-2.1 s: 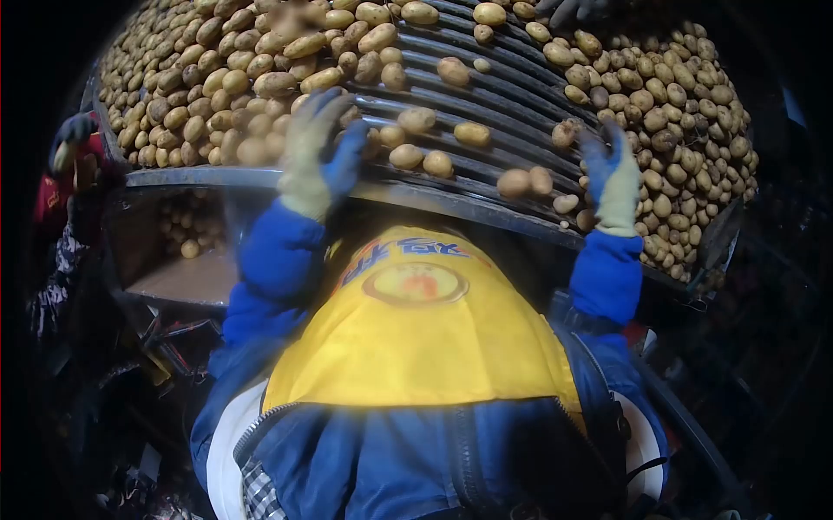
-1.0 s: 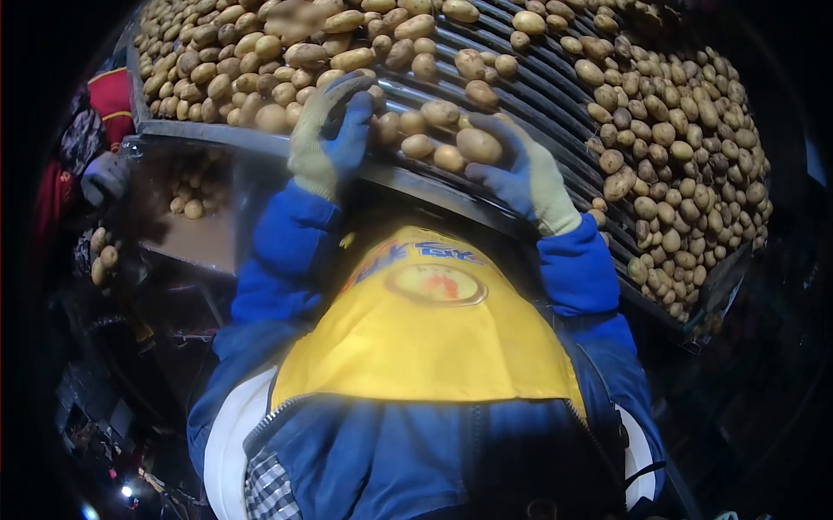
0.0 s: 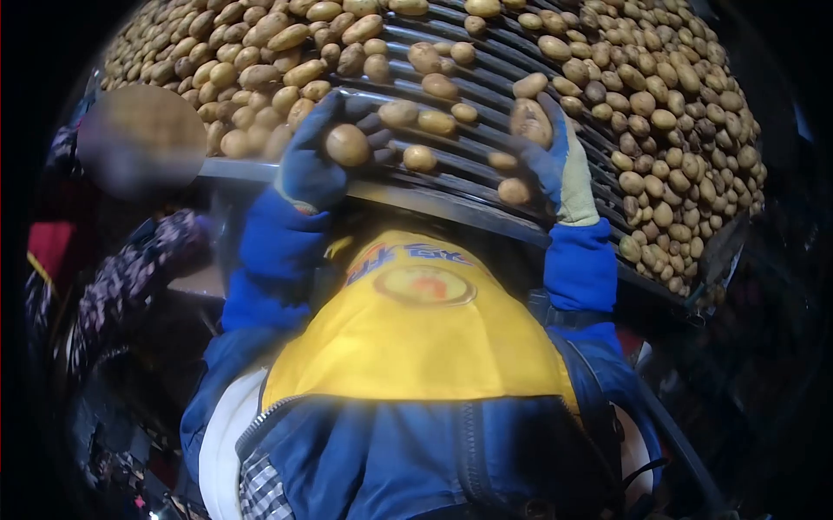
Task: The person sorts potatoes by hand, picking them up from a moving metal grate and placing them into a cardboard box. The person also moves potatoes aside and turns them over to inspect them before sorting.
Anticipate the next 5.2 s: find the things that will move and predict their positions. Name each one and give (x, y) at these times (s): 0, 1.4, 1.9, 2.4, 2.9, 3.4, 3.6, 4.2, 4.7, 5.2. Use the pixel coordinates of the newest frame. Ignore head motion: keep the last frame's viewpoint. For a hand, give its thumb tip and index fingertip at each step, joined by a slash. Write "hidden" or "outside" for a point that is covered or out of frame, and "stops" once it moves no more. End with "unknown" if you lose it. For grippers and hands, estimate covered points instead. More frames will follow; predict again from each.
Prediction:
round tan potato: (346, 144) (207, 234) (210, 227) (179, 350) (190, 280) (193, 301) (201, 331) hidden hidden hidden
left hand: (322, 101)/(362, 101) (205, 259)/(173, 234) (209, 252)/(173, 240) (177, 343)/(179, 351) (151, 316)/(158, 278) (172, 323)/(172, 301) (184, 349)/(181, 337) (156, 329)/(167, 314) (257, 165)/(257, 145) (401, 171)/(439, 152)
right hand: (515, 141)/(541, 98) (201, 224)/(189, 198) (174, 227)/(178, 222) (193, 183)/(191, 175) (208, 165)/(205, 159) (230, 146)/(225, 139) (210, 148)/(207, 139) (241, 118)/(237, 104) (515, 136)/(541, 110) (503, 174)/(526, 150)

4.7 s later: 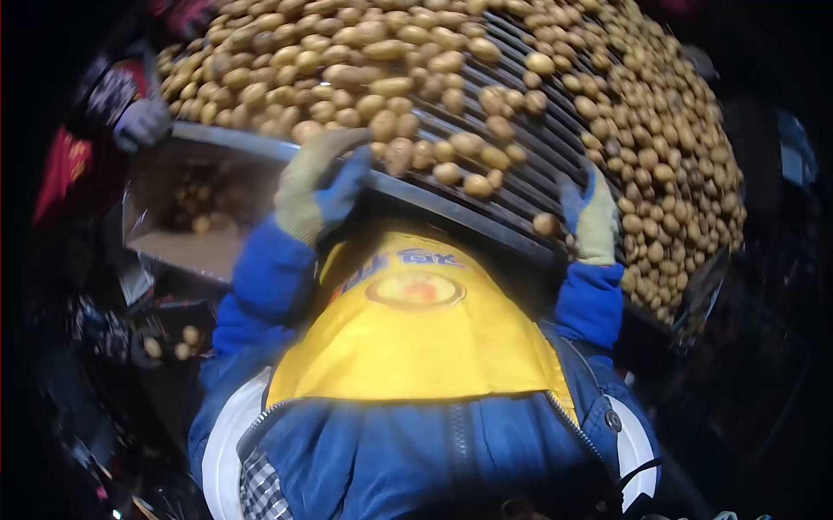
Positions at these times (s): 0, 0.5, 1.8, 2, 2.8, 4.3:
pair of yellow oval potatoes: hidden hidden hidden hidden (411, 122) (297, 477)
left hand: (364, 156)/(367, 138) (464, 194)/(497, 183) (455, 118)/(484, 95) (462, 122)/(486, 100) (391, 95)/(416, 87) (295, 489)/(270, 467)
right hand: (561, 179)/(580, 161) (540, 209)/(557, 191) (579, 122)/(610, 115) (532, 113)/(557, 90) (533, 60)/(551, 37) (256, 349)/(200, 337)

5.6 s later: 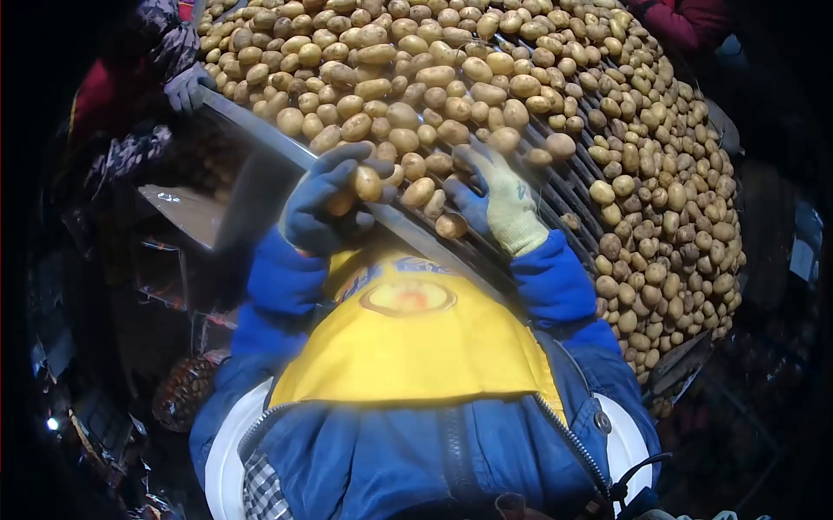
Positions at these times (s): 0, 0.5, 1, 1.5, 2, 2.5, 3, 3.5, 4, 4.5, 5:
pair of yellow oval potatoes: (359, 188) (349, 174) (357, 154) (356, 151) (356, 153) (337, 175) (283, 185) hidden hidden hidden hidden
left hand: (343, 165)/(361, 144) (336, 159)/(356, 139) (347, 131)/(368, 122) (344, 126)/(369, 118) (341, 130)/(368, 119) (326, 149)/(352, 140) (301, 206)/(291, 154) (314, 107)/(321, 99) (330, 103)/(329, 92) (323, 105)/(321, 94) (309, 81)/(300, 71)
right hand: (452, 186)/(464, 150) (490, 104)/(509, 84) (621, 134)/(606, 113) (547, 153)/(552, 119) (501, 171)/(506, 135) (478, 149)/(478, 113) (203, 95)/(220, 64) (440, 124)/(451, 94) (448, 75)/(453, 50) (413, 194)/(417, 132) (371, 36)/(357, 0)

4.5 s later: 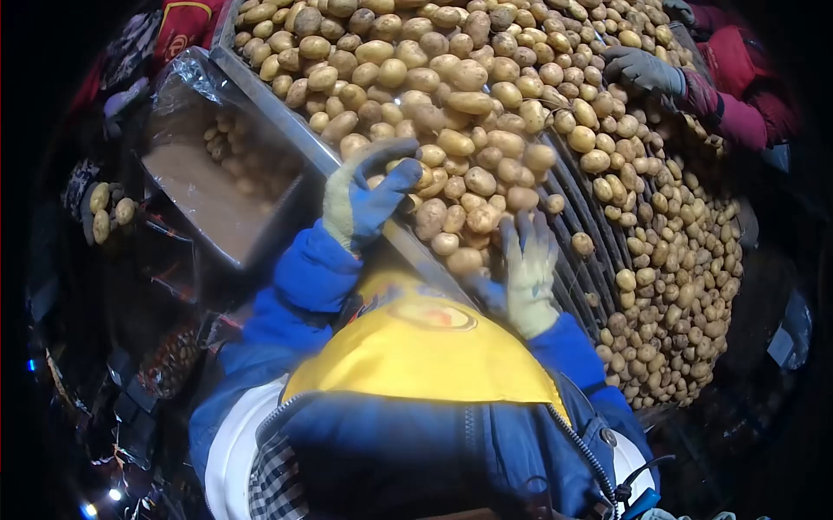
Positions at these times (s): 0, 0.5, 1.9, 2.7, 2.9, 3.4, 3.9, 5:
left hand: (416, 167)/(411, 145) (401, 127)/(390, 105) (403, 123)/(401, 103) (410, 124)/(409, 106) (408, 122)/(405, 104) (408, 118)/(401, 98) (413, 120)/(405, 100) (405, 116)/(401, 98)
right hand: (477, 271)/(500, 216) (469, 71)/(467, 23) (518, 200)/(544, 165) (658, 209)/(680, 217) (592, 186)/(625, 174) (640, 344)/(654, 361) (636, 293)/(653, 307) (626, 270)/(642, 267)

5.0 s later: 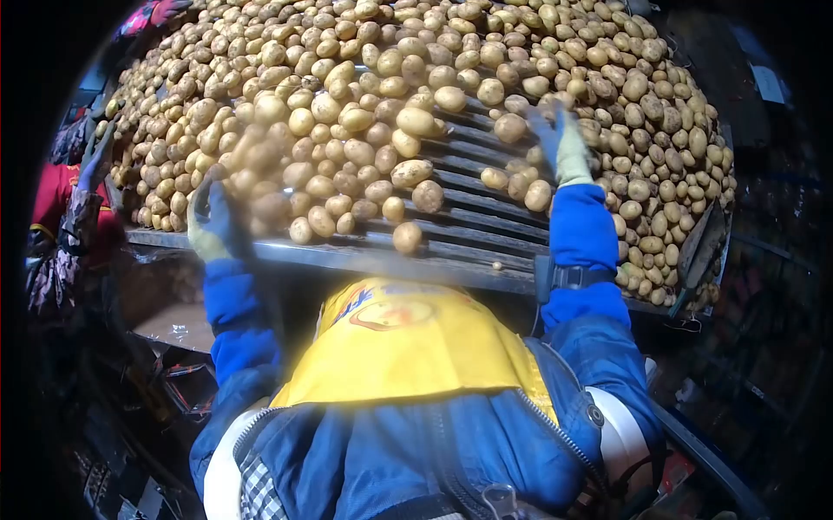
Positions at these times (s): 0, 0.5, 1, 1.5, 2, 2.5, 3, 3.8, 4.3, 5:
handful of small potatoes: hidden hidden hidden hidden hidden (453, 141) (458, 145) (465, 152) (521, 118) (518, 102)
right hand: (526, 116)/(548, 102) (497, 198)/(511, 177) (423, 163)/(423, 137) (507, 168)/(500, 144) (422, 175)/(431, 164) (461, 108)/(440, 99) (441, 135)/(444, 123) (446, 158)/(438, 141) (514, 116)/(509, 104) (507, 107)/(510, 92)

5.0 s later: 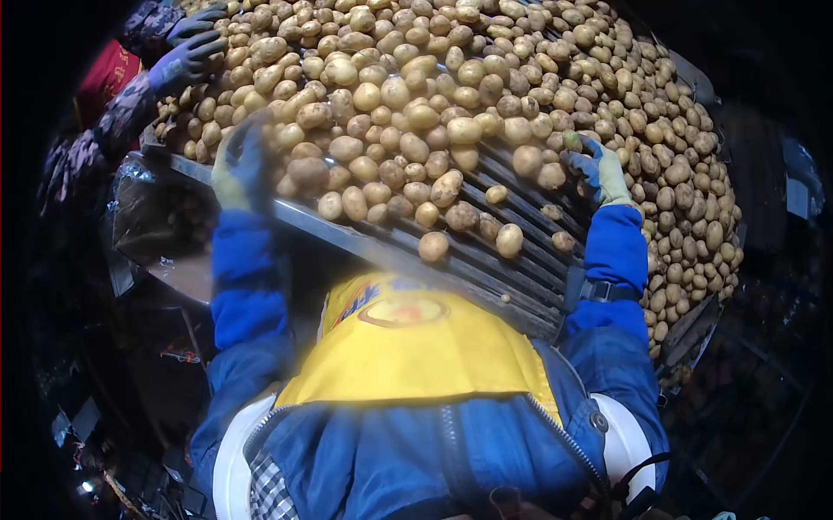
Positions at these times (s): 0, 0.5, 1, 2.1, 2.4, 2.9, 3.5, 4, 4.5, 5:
handful of small potatoes: (573, 153) (557, 191) (562, 197) (252, 257) (219, 371) (249, 393) hidden hidden hidden hidden
pair of brown potatoes: hidden hidden (381, 168) (235, 290) (252, 381) hidden hidden hidden hidden hidden
left hand: (262, 124)/(259, 117) (259, 126)/(253, 117) (366, 143)/(396, 130) (214, 271)/(243, 232) (227, 382)/(228, 356) (256, 405)/(258, 396) (252, 239)/(252, 226) (311, 148)/(318, 105) (287, 93)/(268, 64) (380, 130)/(410, 148)
right hand: (562, 155)/(568, 141) (546, 188)/(546, 176) (560, 187)/(553, 173) (243, 263)/(236, 258) (214, 380)/(216, 377) (235, 399)/(236, 392) (379, 216)/(375, 184) (507, 172)/(513, 138) (492, 166)/(507, 146) (504, 138)/(519, 113)

